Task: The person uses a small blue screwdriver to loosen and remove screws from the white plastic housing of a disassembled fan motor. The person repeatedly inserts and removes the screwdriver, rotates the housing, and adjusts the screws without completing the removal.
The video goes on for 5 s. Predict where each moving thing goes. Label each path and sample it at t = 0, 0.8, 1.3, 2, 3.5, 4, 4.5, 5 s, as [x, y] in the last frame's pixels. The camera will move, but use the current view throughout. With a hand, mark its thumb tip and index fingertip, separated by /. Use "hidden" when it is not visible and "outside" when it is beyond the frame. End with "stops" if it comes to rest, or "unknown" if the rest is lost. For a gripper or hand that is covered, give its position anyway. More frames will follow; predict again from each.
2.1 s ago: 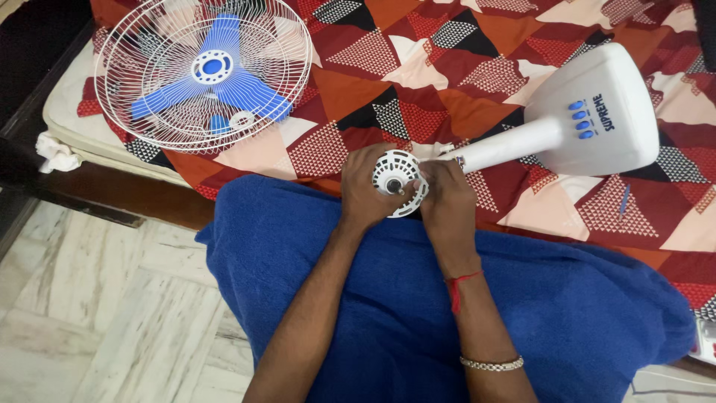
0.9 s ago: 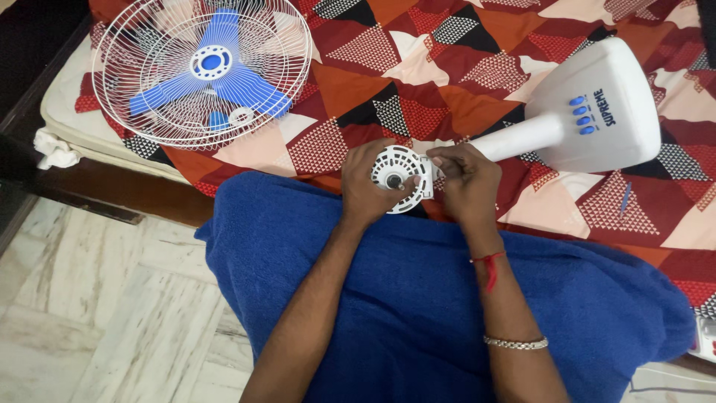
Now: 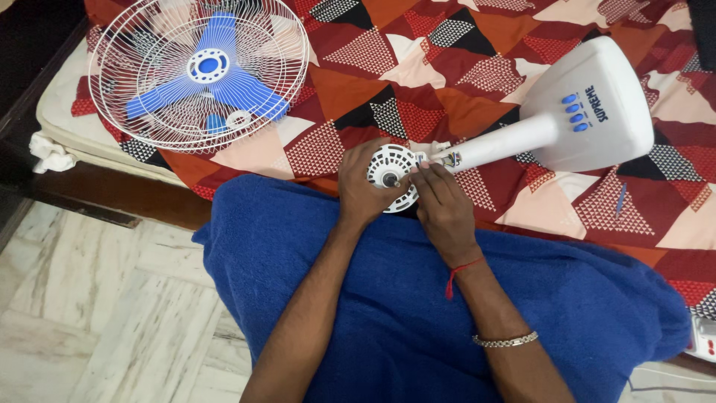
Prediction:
right hand: [424, 191]/[414, 169] [420, 195]/[409, 167] [419, 188]/[413, 166] [430, 187]/[424, 166] [425, 148]/[426, 133] [432, 176]/[423, 160] [428, 169]/[434, 157] [438, 145]/[432, 143]

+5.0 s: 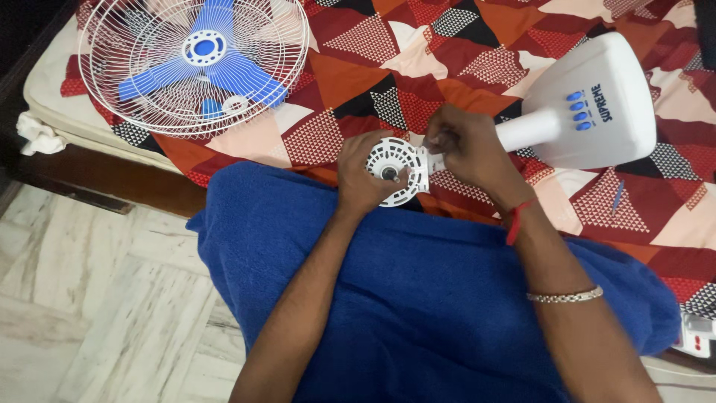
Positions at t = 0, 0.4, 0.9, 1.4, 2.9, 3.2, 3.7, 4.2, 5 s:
small blue screwdriver: hidden hidden hidden hidden [463, 150] [448, 176] [458, 177] [455, 181] [451, 183]
right hand: [441, 138]/[435, 136] [446, 152]/[439, 148] [435, 169]/[430, 157] [433, 147]/[437, 136] [460, 146]/[463, 135] [460, 173]/[452, 161] [461, 177]/[473, 162] [465, 180]/[469, 172] [455, 178]/[459, 177]

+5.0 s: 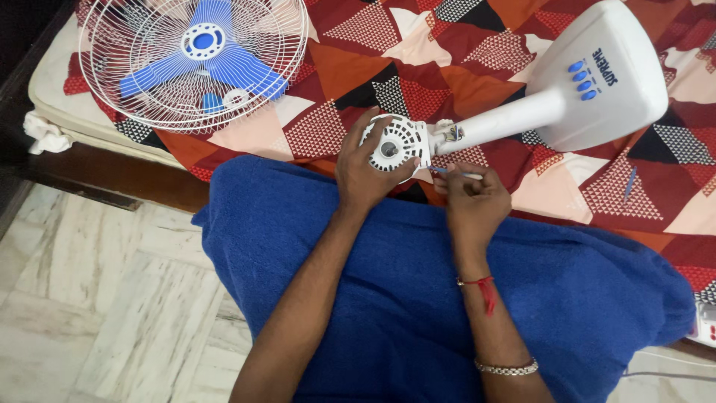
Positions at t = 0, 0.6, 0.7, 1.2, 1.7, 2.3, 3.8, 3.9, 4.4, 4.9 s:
small blue screwdriver: [450, 172] [444, 178] [446, 177] [445, 183] [491, 161] [437, 132] hidden hidden hidden hidden
left hand: [415, 162]/[389, 118] [415, 158]/[387, 116] [415, 158]/[389, 117] [417, 159]/[390, 117] [404, 166]/[360, 106] [407, 166]/[386, 117] [389, 156]/[355, 109] [387, 153]/[354, 107] [383, 151]/[363, 112] [381, 149]/[365, 113]
right hand: [454, 167]/[457, 166] [450, 173]/[454, 175] [450, 171]/[456, 172] [444, 176]/[452, 176] [496, 156]/[511, 148] [416, 134]/[421, 124] [379, 108]/[377, 99] [379, 107]/[379, 100] [395, 105]/[394, 97] [391, 119]/[380, 111]

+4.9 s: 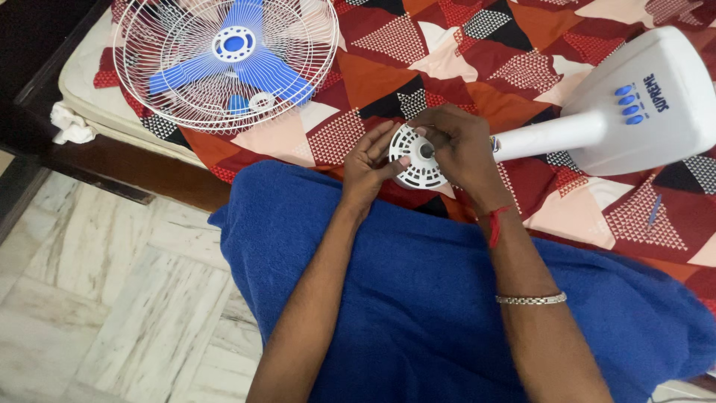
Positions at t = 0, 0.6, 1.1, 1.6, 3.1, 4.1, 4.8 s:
right hand: [423, 133]/[412, 124] [438, 146]/[411, 132] [438, 142]/[420, 131] [417, 126]/[412, 117] [429, 120]/[431, 110] [428, 117]/[426, 97] [416, 128]/[407, 111]

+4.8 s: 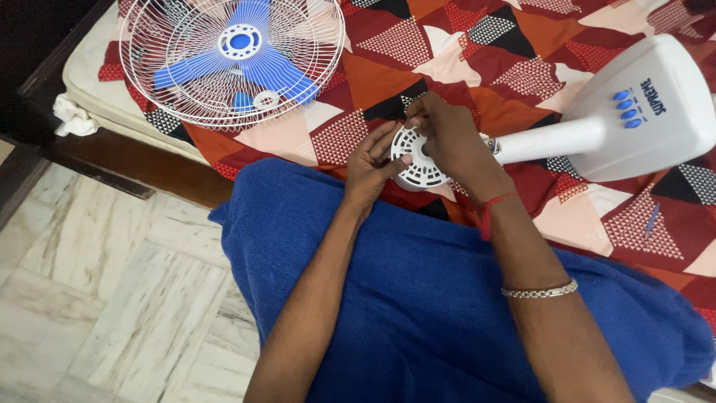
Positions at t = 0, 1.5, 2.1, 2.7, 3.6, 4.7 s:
small blue screwdriver: [413, 124] [413, 118] [430, 109] [429, 116] [430, 124] [424, 118]
left hand: [410, 158]/[395, 124] [410, 161]/[395, 126] [412, 164]/[397, 127] [412, 163]/[396, 127] [412, 164]/[397, 127] [411, 157]/[406, 134]
right hand: [423, 128]/[414, 111] [411, 102]/[417, 96] [419, 117]/[435, 89] [440, 98]/[432, 106] [444, 114]/[439, 115] [437, 97]/[423, 107]

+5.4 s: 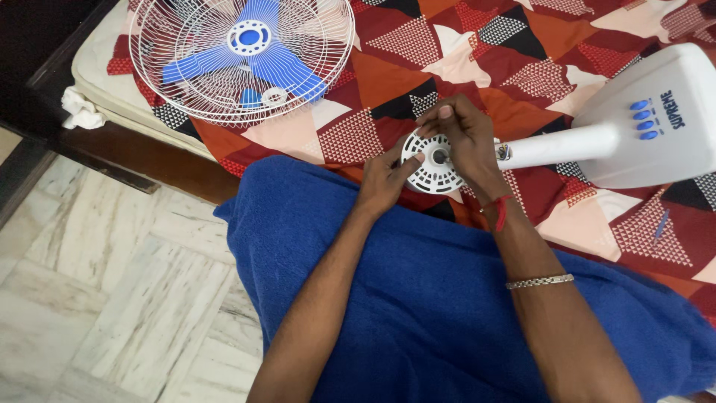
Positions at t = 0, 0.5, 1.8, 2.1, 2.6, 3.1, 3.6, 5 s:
small blue screwdriver: [433, 122] [438, 115] [437, 108] [428, 106] [410, 109] [418, 106] [411, 106] [412, 114]
right hand: [442, 105]/[429, 116] [456, 95]/[439, 107] [450, 82]/[438, 97] [435, 77]/[430, 93] [397, 82]/[400, 102] [417, 76]/[414, 96] [399, 84]/[401, 101] [408, 96]/[406, 108]

